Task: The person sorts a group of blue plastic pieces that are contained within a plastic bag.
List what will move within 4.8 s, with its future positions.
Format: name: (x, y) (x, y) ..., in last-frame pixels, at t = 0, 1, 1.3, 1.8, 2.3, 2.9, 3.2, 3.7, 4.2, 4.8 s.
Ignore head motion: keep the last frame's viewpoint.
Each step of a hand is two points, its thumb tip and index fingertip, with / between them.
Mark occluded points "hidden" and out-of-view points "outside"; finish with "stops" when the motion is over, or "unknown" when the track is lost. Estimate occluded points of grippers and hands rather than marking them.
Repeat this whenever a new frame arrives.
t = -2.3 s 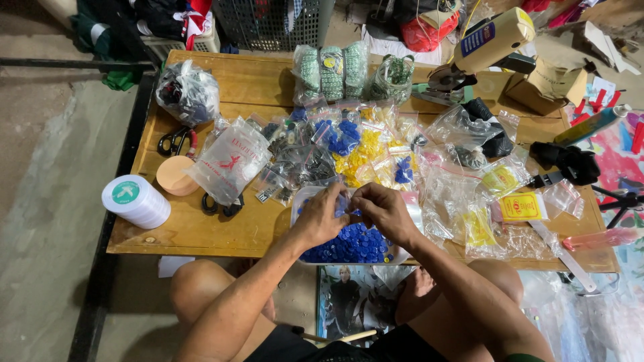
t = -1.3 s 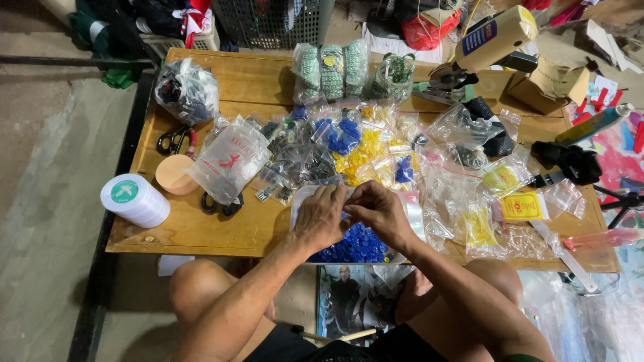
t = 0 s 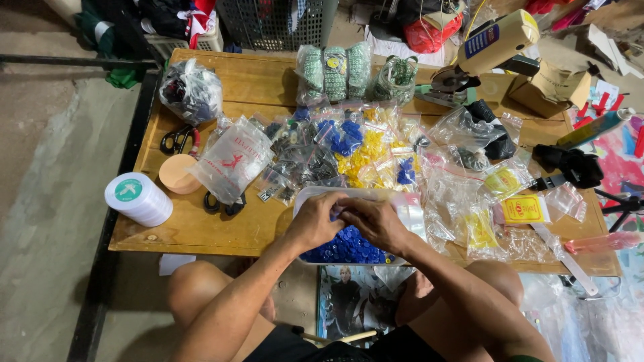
small clear zip bag for blue buttons: (338, 210) (324, 205) (338, 212) (343, 219) (344, 222) (345, 222) (345, 223) (334, 206) (328, 203) (344, 214)
left hand: (346, 222)/(347, 209) (340, 218)/(337, 194) (354, 228)/(350, 204) (362, 236)/(360, 215) (365, 235)/(361, 219) (363, 235)/(358, 221) (361, 239)/(360, 223) (346, 217)/(345, 205) (340, 212)/(339, 194) (358, 229)/(358, 213)
right hand: (339, 212)/(332, 203) (346, 229)/(341, 222) (355, 217)/(350, 206) (350, 221)/(346, 214) (347, 216)/(344, 214) (350, 215)/(343, 213) (350, 214)/(342, 212) (357, 209)/(352, 206) (351, 238)/(347, 234) (352, 215)/(346, 211)

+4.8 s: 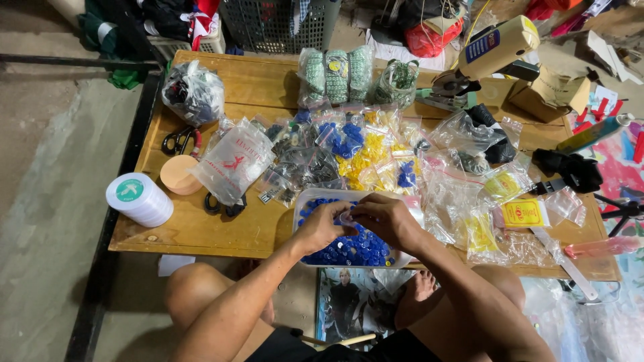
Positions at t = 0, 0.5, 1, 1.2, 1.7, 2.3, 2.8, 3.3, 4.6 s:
small clear zip bag for blue buttons: (345, 217) (343, 219) (345, 218) (336, 207) (333, 205) (344, 217) (344, 218) (340, 210) (347, 220)
left hand: (359, 232)/(359, 216) (362, 232)/(361, 219) (362, 233)/(360, 218) (349, 219)/(348, 205) (344, 216)/(345, 201) (359, 230)/(359, 215) (358, 229)/(358, 217) (352, 219)/(353, 204) (358, 230)/(357, 222)
right hand: (354, 218)/(348, 214) (351, 218)/(348, 215) (356, 214)/(354, 210) (363, 216)/(359, 210) (351, 244)/(346, 241) (352, 218)/(347, 214) (352, 215)/(347, 214) (365, 238)/(362, 226) (355, 212)/(348, 209)

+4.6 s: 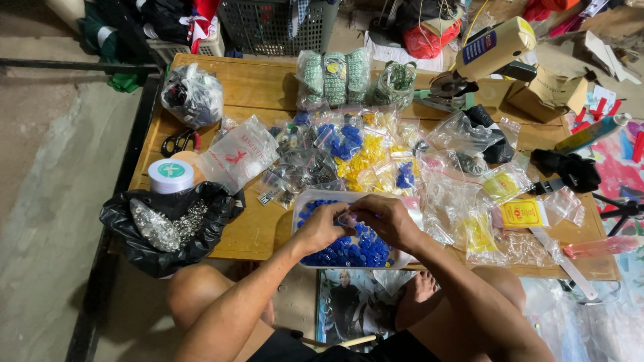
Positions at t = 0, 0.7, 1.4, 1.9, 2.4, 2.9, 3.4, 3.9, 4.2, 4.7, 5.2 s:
left hand: (357, 231)/(356, 222) (352, 229)/(354, 211) (361, 236)/(358, 223) (362, 236)/(359, 224) (361, 233)/(361, 221) (357, 220)/(357, 184) (353, 204)/(355, 208) (347, 203)/(349, 206) (350, 209)/(350, 212) (357, 224)/(353, 219) (359, 227)/(346, 224)
right hand: (354, 212)/(348, 209) (367, 237)/(363, 235) (353, 222)/(347, 216) (355, 219)/(352, 217) (358, 215)/(355, 212) (352, 222)/(354, 218) (356, 216)/(359, 215) (352, 216)/(354, 213) (353, 216)/(354, 216) (358, 207)/(361, 210) (359, 201)/(364, 206)

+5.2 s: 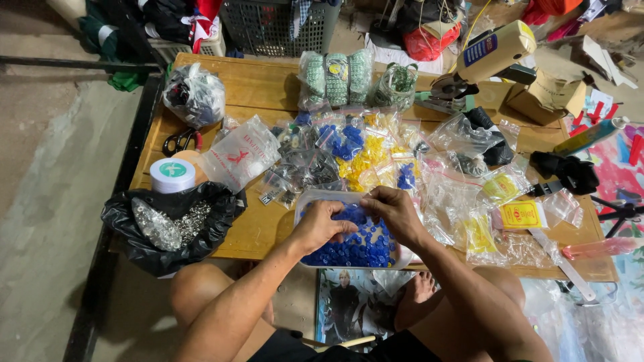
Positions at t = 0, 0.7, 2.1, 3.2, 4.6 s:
small clear zip bag for blue buttons: (351, 212) (358, 183) (369, 148) stops
small clear zip bag for blue buttons: hidden hidden (412, 219) (358, 221) (350, 224)
left hand: (360, 228)/(347, 225) (330, 197)/(331, 197) (341, 206)/(347, 210) (357, 210)/(362, 210) (376, 242)/(373, 217)
right hand: (360, 202)/(364, 207) (371, 181)/(368, 181) (413, 226)/(417, 226) (366, 218)/(364, 221) (359, 223)/(358, 226)

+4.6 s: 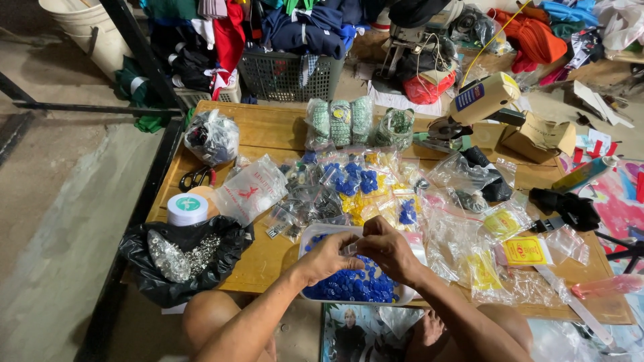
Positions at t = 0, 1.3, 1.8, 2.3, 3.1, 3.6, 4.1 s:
small clear zip bag for blue buttons: (350, 248) (340, 229) (341, 239) (352, 249) (340, 237) (353, 249) (352, 250)
left hand: (374, 265)/(372, 242) (357, 235)/(350, 219) (356, 250)/(353, 228) (374, 262)/(369, 241) (355, 246)/(352, 228) (371, 264)/(367, 243) (369, 265)/(362, 244)
right hand: (358, 248)/(358, 251) (343, 292)/(330, 268) (363, 259)/(356, 252) (362, 249)/(354, 239) (362, 268)/(356, 266) (362, 255)/(356, 238) (363, 240)/(361, 234)

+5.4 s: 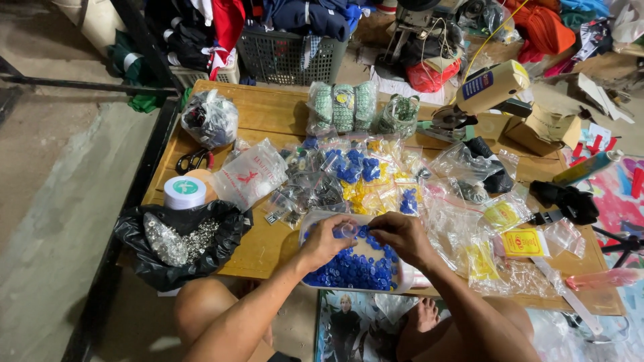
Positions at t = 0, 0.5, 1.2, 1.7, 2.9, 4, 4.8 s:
small clear zip bag for blue buttons: (345, 231) (352, 236) (341, 223) (353, 240) (344, 234) (357, 237) (356, 241)
left hand: (360, 243)/(359, 224) (369, 250)/(367, 230) (353, 234)/(353, 215) (371, 254)/(369, 235) (350, 212)/(361, 215) (358, 225)/(360, 228) (360, 226)/(357, 233)
right hand: (371, 234)/(368, 227) (365, 234)/(361, 230) (352, 262)/(348, 258) (366, 238)/(358, 231) (369, 235)/(367, 233) (362, 233)/(362, 233) (363, 231)/(366, 231)

